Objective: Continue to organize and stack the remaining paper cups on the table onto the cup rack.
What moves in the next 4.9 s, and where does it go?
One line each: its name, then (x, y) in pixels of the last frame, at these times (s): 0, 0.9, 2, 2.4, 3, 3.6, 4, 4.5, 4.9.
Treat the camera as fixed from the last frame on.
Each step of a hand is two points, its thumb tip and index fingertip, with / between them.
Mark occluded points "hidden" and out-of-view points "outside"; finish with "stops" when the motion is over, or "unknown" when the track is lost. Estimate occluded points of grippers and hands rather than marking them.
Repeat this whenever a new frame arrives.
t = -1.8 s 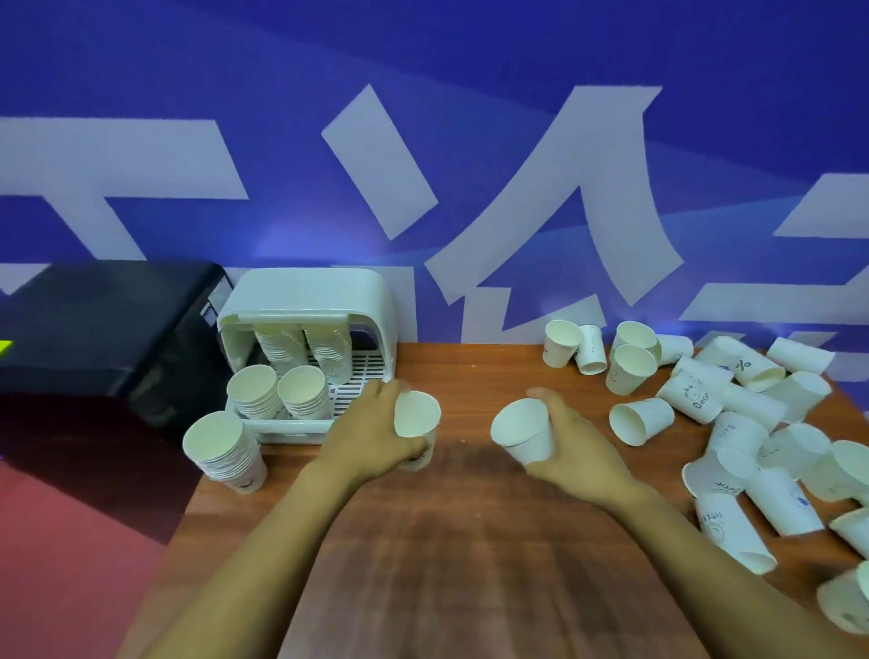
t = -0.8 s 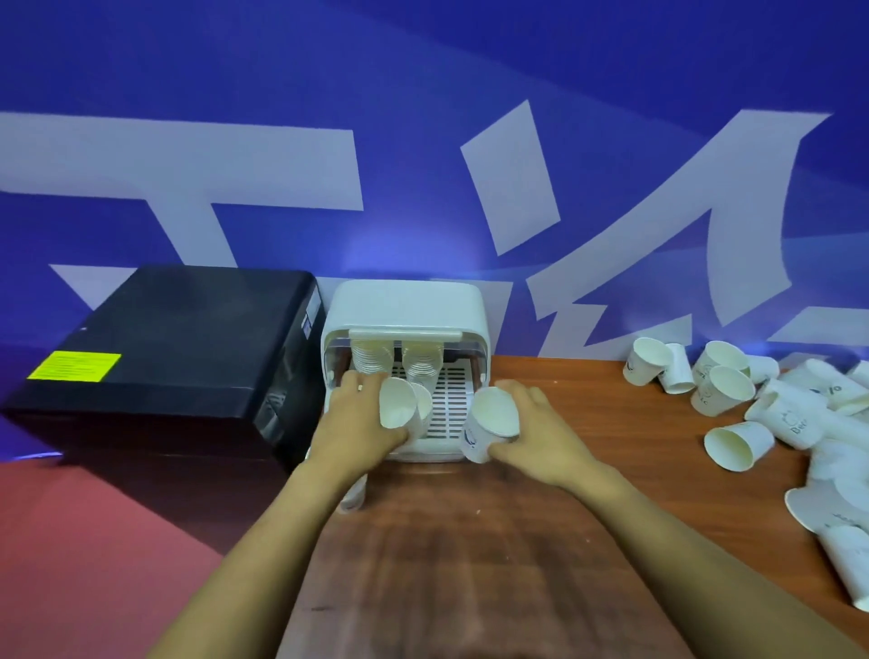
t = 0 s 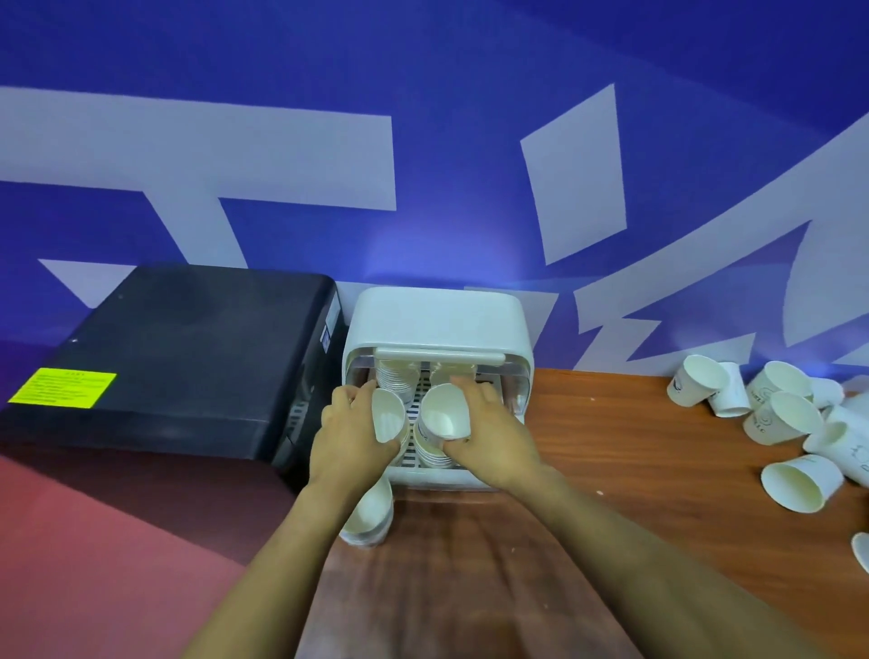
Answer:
white paper cup: (802, 482) (802, 482) (802, 482) (802, 482) (802, 482) (808, 493) (788, 496) (699, 522) (550, 493)
white paper cup with HELLO print: outside outside outside outside outside outside outside (815, 544) (658, 518)
left hand: (402, 428)/(374, 380) (418, 438)/(401, 382) (739, 530)/(719, 500) (847, 563)/(811, 512) (850, 515)/(790, 452) (832, 511)/(783, 473) (824, 513)/(784, 451) (736, 543)/(697, 476) (563, 512)/(548, 443)
right hand: (436, 432)/(453, 373) (472, 471)/(480, 412) (818, 552)/(803, 524) outside outside outside outside (816, 567)/(809, 504) (648, 546)/(660, 455)

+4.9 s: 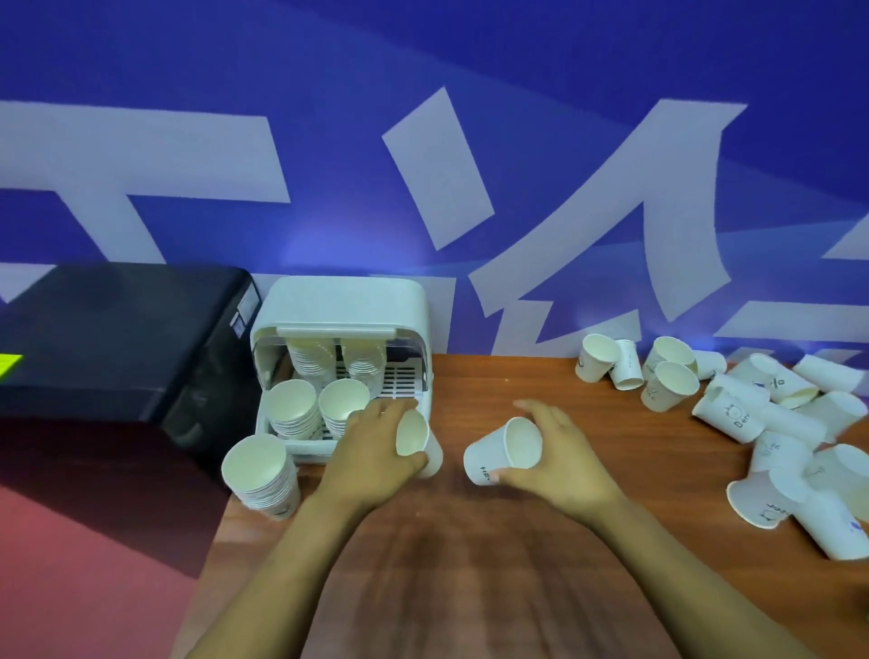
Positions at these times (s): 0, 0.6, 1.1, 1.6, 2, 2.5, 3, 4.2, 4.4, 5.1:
white paper cup: (420, 442) (319, 410) (273, 375) (295, 395) (300, 403) (281, 401) stops
white paper cup with HELLO print: (502, 452) (376, 405) (348, 378) (336, 390) (338, 400) stops
white paper cup with Deer print: (767, 497) (767, 497) (767, 497) (767, 497) (767, 497) (767, 497) (767, 497) (743, 500) (720, 476) (714, 458)
left hand: (422, 453)/(416, 397) (311, 415)/(311, 364) (265, 377)/(265, 330) (290, 399)/(289, 357) (301, 412)/(293, 371) (329, 404)/(326, 361) (464, 436)/(462, 413) (706, 420)/(689, 385) (699, 391)/(682, 354) (703, 396)/(680, 354)
right hand: (492, 475)/(511, 401) (364, 424)/(387, 360) (335, 393)/(354, 333) (318, 406)/(334, 346) (328, 428)/(356, 371) (404, 458)/(413, 418) (539, 478)/(537, 454) (773, 498)/(731, 452) (741, 470)/(715, 437) (729, 455)/(726, 425)

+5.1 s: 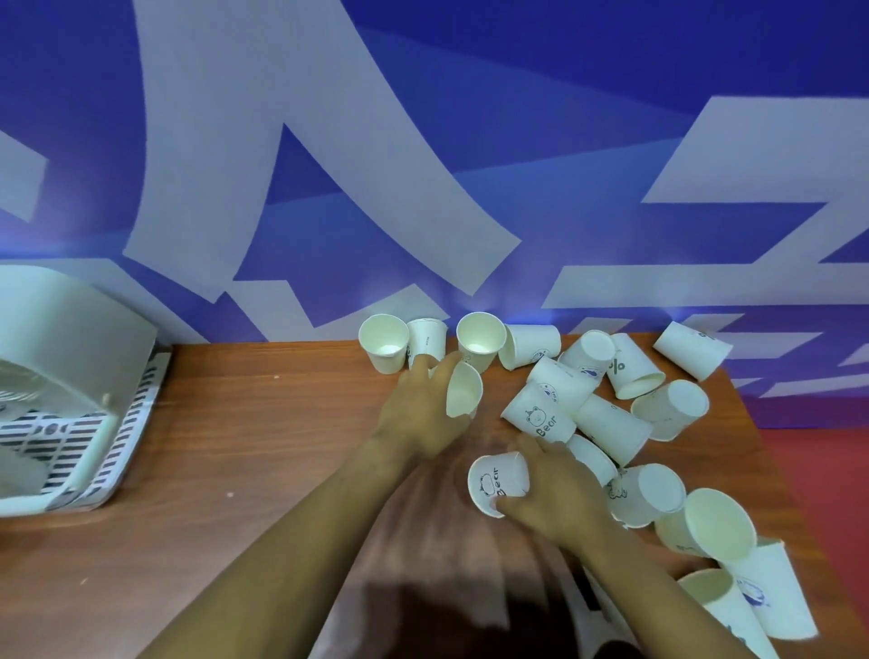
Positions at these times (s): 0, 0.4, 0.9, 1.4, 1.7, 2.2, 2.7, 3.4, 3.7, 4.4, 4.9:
white paper cup: (463, 391) (376, 431) (243, 488) outside outside outside outside outside outside outside outside
white paper cup with Deer print: (498, 482) (476, 485) (395, 529) (49, 575) (11, 568) outside outside outside outside stops
left hand: (472, 412)/(458, 349) (380, 473)/(363, 390) (220, 556)/(190, 438) outside outside outside outside outside outside outside (180, 525)/(201, 472)
right hand: (491, 494)/(507, 445) (462, 523)/(490, 435) (353, 577)/(414, 474) outside/(25, 519) outside outside outside outside outside outside/(32, 527) (288, 537)/(309, 496)

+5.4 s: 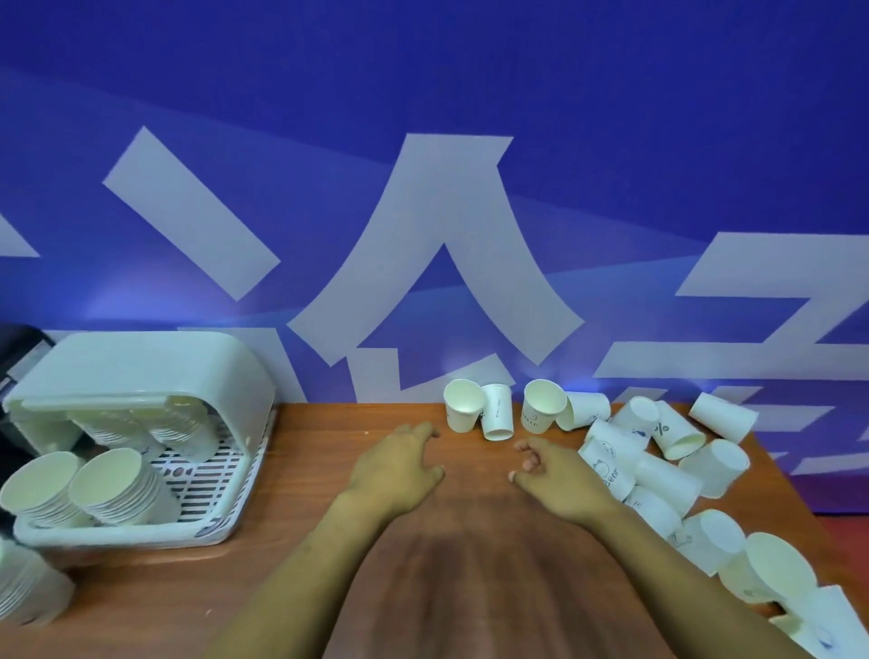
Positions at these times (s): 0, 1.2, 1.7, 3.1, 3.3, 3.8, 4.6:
white paper cup: (463, 405) (473, 399) (440, 415) outside outside (2, 452) (58, 477)
white paper cup with blue logo: (497, 410) (492, 404) (487, 437) (150, 499) (133, 482) (97, 443) (115, 477)
left hand: (444, 460)/(442, 424) (479, 409)/(461, 393) (452, 427)/(431, 399) outside outside outside (46, 496)/(45, 439)
right hand: (508, 471)/(510, 446) (483, 408)/(500, 375) (480, 462)/(498, 392) (119, 534)/(168, 453) (94, 516)/(147, 444) (67, 477)/(111, 396) (80, 529)/(135, 438)

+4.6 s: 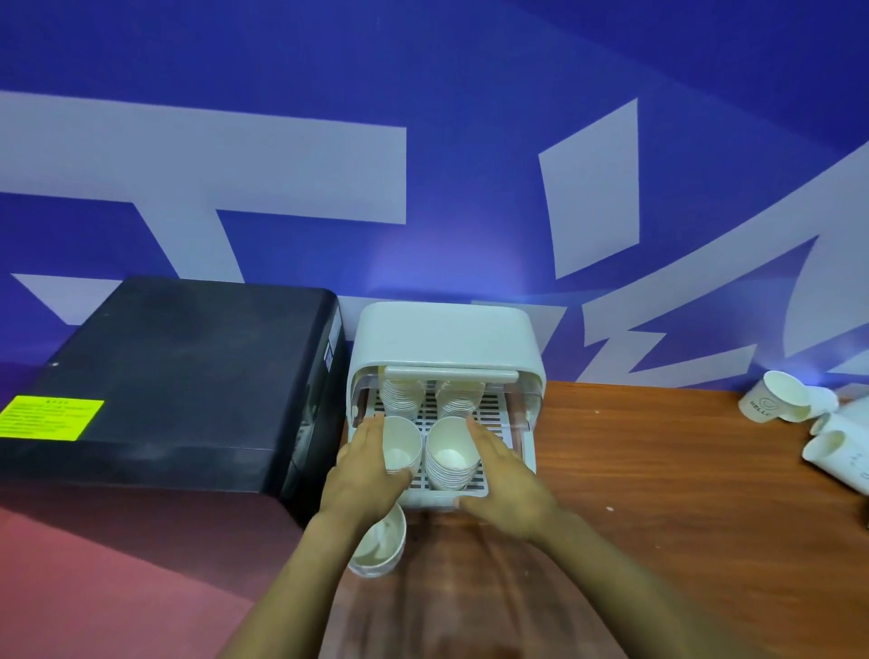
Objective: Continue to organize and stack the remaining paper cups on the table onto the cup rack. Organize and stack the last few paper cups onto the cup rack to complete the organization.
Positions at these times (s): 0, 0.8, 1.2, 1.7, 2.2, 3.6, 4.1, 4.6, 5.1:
left hand: (409, 464)/(379, 407) (554, 498)/(546, 464) (762, 571)/(734, 534) (802, 567)/(771, 531) (808, 587)/(779, 553) outside outside outside outside
right hand: (450, 498)/(468, 412) (615, 544)/(600, 499) (816, 597)/(784, 554) outside/(846, 580) outside outside outside outside outside

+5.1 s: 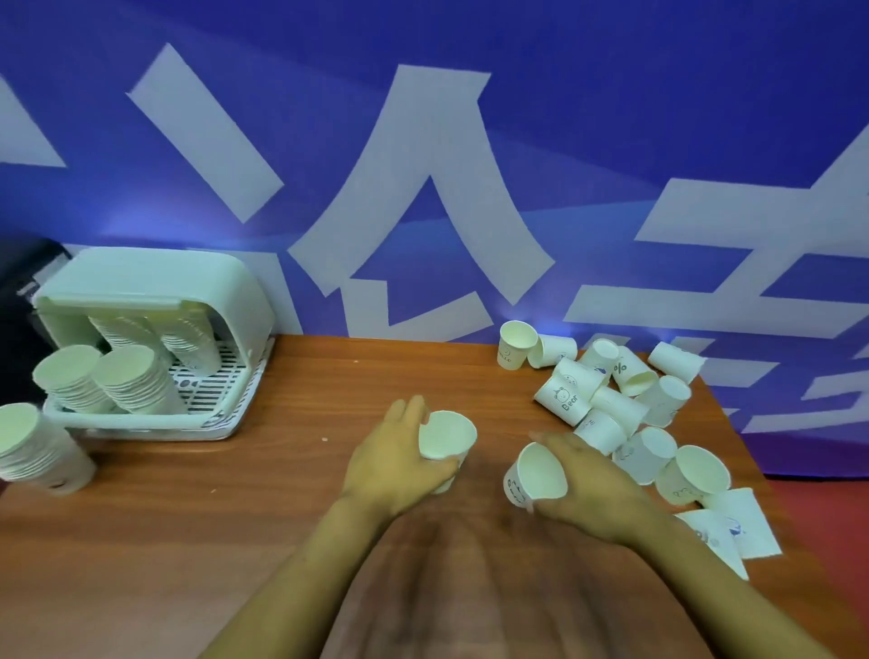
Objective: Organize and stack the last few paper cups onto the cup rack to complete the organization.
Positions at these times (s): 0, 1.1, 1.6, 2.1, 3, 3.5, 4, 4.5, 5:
white paper cup with blue logo: (445, 446) (196, 430) (43, 353) (22, 338) (82, 368) (69, 368) (69, 368) (69, 368) hidden
white paper cup with Deer print: (535, 477) (289, 463) (127, 375) (59, 340) (119, 367) (119, 367) (119, 367) (119, 367) hidden
left hand: (460, 454)/(428, 427) (192, 443)/(184, 397) (20, 355)/(20, 304) outside (46, 372)/(57, 326) (119, 384)/(144, 357) (324, 483)/(334, 464) (413, 448)/(419, 430) (523, 436)/(530, 393)
right hand: (522, 502)/(525, 423) (281, 476)/(309, 411) (107, 394)/(147, 330) (33, 354)/(74, 295) (89, 392)/(137, 337) (178, 422)/(211, 387) (391, 506)/(405, 478) (484, 487)/(483, 452) (607, 446)/(586, 416)

